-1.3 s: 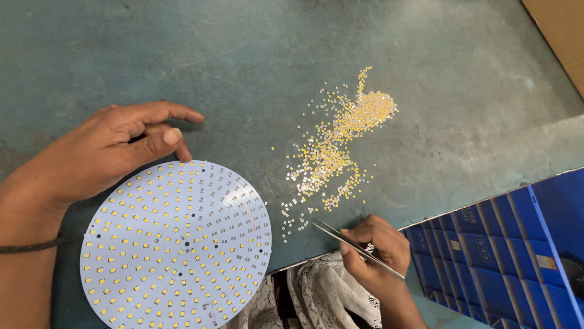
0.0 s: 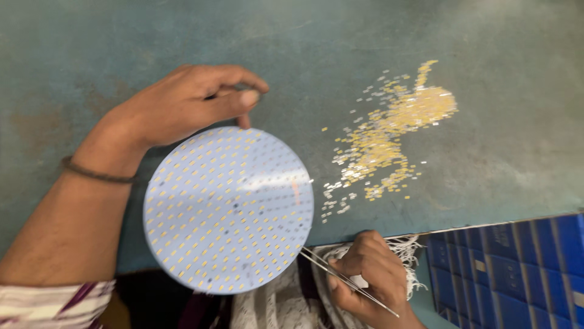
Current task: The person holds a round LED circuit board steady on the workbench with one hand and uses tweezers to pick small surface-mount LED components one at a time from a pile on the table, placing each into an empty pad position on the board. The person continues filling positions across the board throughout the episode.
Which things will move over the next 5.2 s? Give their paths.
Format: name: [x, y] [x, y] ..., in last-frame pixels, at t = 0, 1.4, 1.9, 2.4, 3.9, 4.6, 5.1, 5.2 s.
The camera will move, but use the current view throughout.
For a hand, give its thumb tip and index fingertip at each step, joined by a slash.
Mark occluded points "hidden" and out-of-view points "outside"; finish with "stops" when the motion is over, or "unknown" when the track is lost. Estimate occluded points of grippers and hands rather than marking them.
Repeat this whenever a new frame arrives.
round white LED circuit board: [228, 210] [228, 212] [216, 213] [218, 213] [230, 210] [222, 214] [216, 213] [215, 213]
metal tweezers: [349, 282] [342, 270] [398, 235] [392, 235] [344, 271] [391, 245] [398, 247] [398, 246]
left hand: [250, 103]/[260, 91] [251, 108]/[259, 94] [235, 111]/[249, 102] [237, 111]/[249, 101] [257, 106]/[264, 95] [241, 112]/[254, 100] [237, 115]/[249, 104] [236, 115]/[248, 104]
right hand: [331, 277]/[341, 269] [324, 267]/[337, 261] [381, 222]/[391, 222] [376, 228]/[389, 225] [324, 265]/[341, 261] [374, 232]/[385, 233] [381, 235]/[394, 233] [382, 235]/[394, 232]

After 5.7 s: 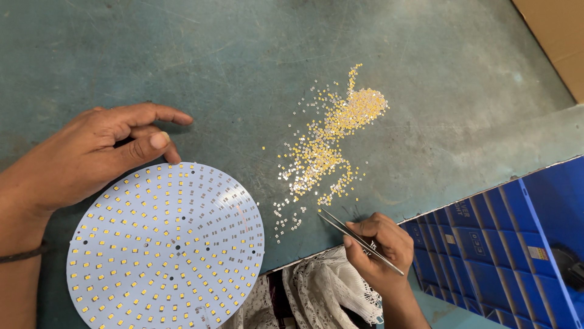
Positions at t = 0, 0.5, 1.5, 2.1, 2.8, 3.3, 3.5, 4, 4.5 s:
round white LED circuit board: [165, 250] [165, 251] [179, 247] [169, 250] [168, 252] [172, 253] [181, 247] [180, 247] [170, 254]
metal tweezers: [360, 242] [360, 242] [321, 261] [370, 233] [349, 237] [349, 239] [323, 258] [313, 263] [352, 233]
left hand: [170, 143]/[186, 127] [168, 143]/[184, 126] [186, 135]/[199, 120] [175, 144]/[192, 126] [170, 145]/[188, 128] [175, 142]/[191, 123] [186, 137]/[197, 122] [187, 138]/[198, 120] [176, 142]/[191, 126]
right hand: [344, 235]/[355, 230] [343, 235]/[355, 231] [300, 263]/[312, 255] [354, 213]/[365, 212] [332, 230]/[346, 227] [330, 233]/[338, 227] [304, 257]/[312, 248] [297, 266]/[305, 256] [334, 231]/[345, 226]

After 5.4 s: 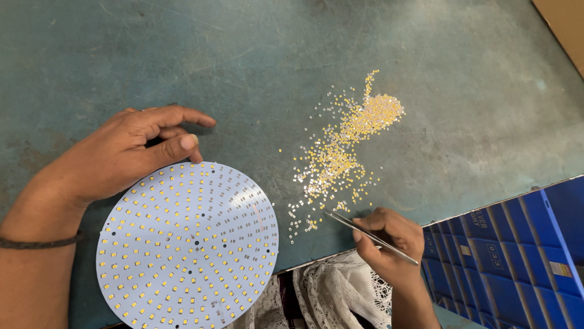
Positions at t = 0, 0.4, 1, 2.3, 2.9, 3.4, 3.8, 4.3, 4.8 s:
round white LED circuit board: [187, 249] [186, 249] [197, 244] [187, 247] [188, 248] [197, 244] [199, 242] [189, 249] [188, 249]
metal tweezers: [371, 237] [363, 235] [340, 258] [363, 235] [365, 238] [342, 255] [319, 265] [374, 239] [372, 244]
left hand: [195, 147]/[209, 129] [196, 146]/[209, 127] [204, 142]/[216, 123] [200, 147]/[213, 128] [199, 147]/[211, 127] [208, 140]/[216, 124] [211, 138]/[219, 123] [197, 147]/[210, 126] [198, 147]/[211, 127]
right hand: [353, 228]/[362, 226] [346, 229]/[360, 228] [322, 255]/[331, 248] [346, 229]/[358, 225] [347, 234]/[359, 230] [323, 255]/[332, 248] [298, 267]/[308, 257] [357, 235]/[368, 232] [353, 243]/[364, 237]

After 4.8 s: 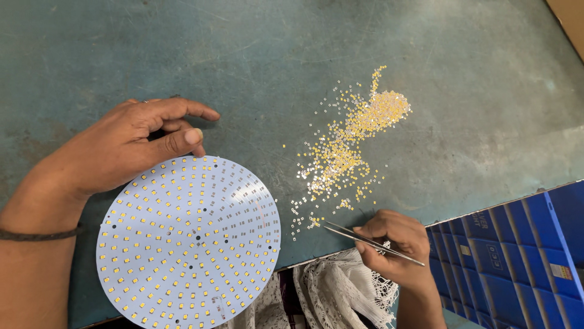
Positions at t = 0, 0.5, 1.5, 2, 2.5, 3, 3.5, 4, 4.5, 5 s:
round white LED circuit board: [189, 244] [200, 237] [192, 247] [193, 251] [200, 248] [199, 249] [193, 251] [193, 252] [198, 249] [200, 249]
metal tweezers: [374, 243] [339, 252] [371, 234] [369, 233] [335, 255] [359, 248] [367, 235] [368, 234] [353, 244] [344, 252]
left hand: [200, 140]/[214, 121] [211, 136]/[219, 117] [205, 148]/[221, 123] [211, 153]/[228, 131] [222, 151]/[233, 127] [220, 151]/[232, 126] [211, 154]/[228, 131] [210, 155]/[227, 132] [218, 152]/[230, 128] [224, 151]/[233, 129]
right hand: [355, 241]/[366, 236] [320, 252]/[328, 243] [355, 234]/[363, 229] [353, 232]/[361, 227] [319, 260]/[329, 253] [339, 248]/[346, 242] [351, 235]/[360, 229] [352, 235]/[359, 227] [336, 248]/[343, 240] [326, 258]/[334, 247]

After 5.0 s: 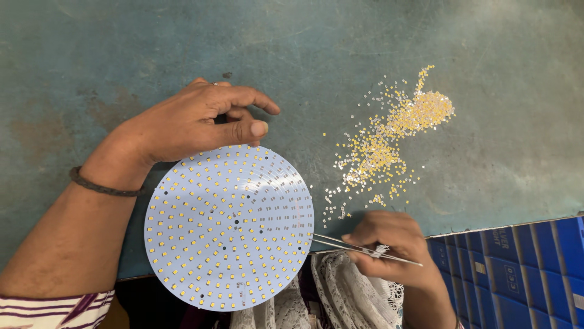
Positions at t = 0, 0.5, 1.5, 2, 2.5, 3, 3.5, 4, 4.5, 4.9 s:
round white LED circuit board: [229, 228] [230, 226] [224, 230] [231, 227] [236, 225] [234, 232] [218, 175] [194, 127] [197, 140] [221, 155]
metal tweezers: [368, 250] [362, 263] [393, 245] [359, 245] [372, 240] [370, 180] [359, 158] [357, 174] [383, 195] [332, 246]
left hand: [266, 134]/[272, 115] [270, 134]/[273, 114] [255, 137]/[267, 118] [269, 136]/[273, 114] [270, 131]/[274, 113] [14, 188]/[140, 161] [199, 254]/[210, 227] [138, 106]/[96, 158] outside/[157, 37] [139, 7]/[175, 46]
right hand: [348, 254]/[358, 244] [342, 261]/[356, 258] [375, 242]/[387, 238] [340, 248]/[352, 241] [351, 242]/[356, 231] [356, 178]/[356, 172] [348, 153]/[347, 149] [342, 170]/[341, 163] [372, 190]/[364, 173] [318, 260]/[305, 231]

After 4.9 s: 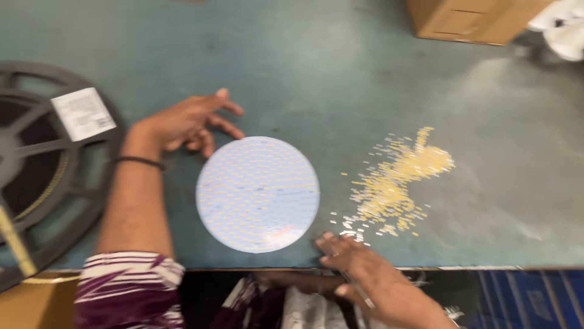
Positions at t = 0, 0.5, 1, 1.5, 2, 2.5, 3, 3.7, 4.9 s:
round white LED circuit board: [258, 194] [274, 199] [254, 217] [253, 214] [253, 222] [251, 226] [262, 220] [266, 216] [275, 216]
metal tweezers: [350, 278] [359, 249] [396, 279] [499, 159] [477, 209] [444, 225] [414, 272] [384, 277] [343, 286]
pile of tiny yellow LED chips: [401, 180] [399, 172] [418, 165] [418, 165] [412, 161] [407, 163] [404, 167] stops
left hand: [222, 90]/[236, 113] [234, 97]/[244, 117] [227, 107]/[236, 134] [234, 105]/[245, 132] [233, 102]/[240, 131] [229, 108]/[236, 134] [238, 115]/[251, 134] [260, 124]/[273, 142] [266, 123]/[275, 140]
right hand: [337, 292]/[326, 261] [348, 256]/[342, 223] [387, 286]/[372, 265] [496, 154]/[479, 143] [479, 195]/[465, 179] [439, 217]/[423, 199] [422, 270]/[391, 258] [367, 271]/[372, 263] [327, 276]/[337, 270]

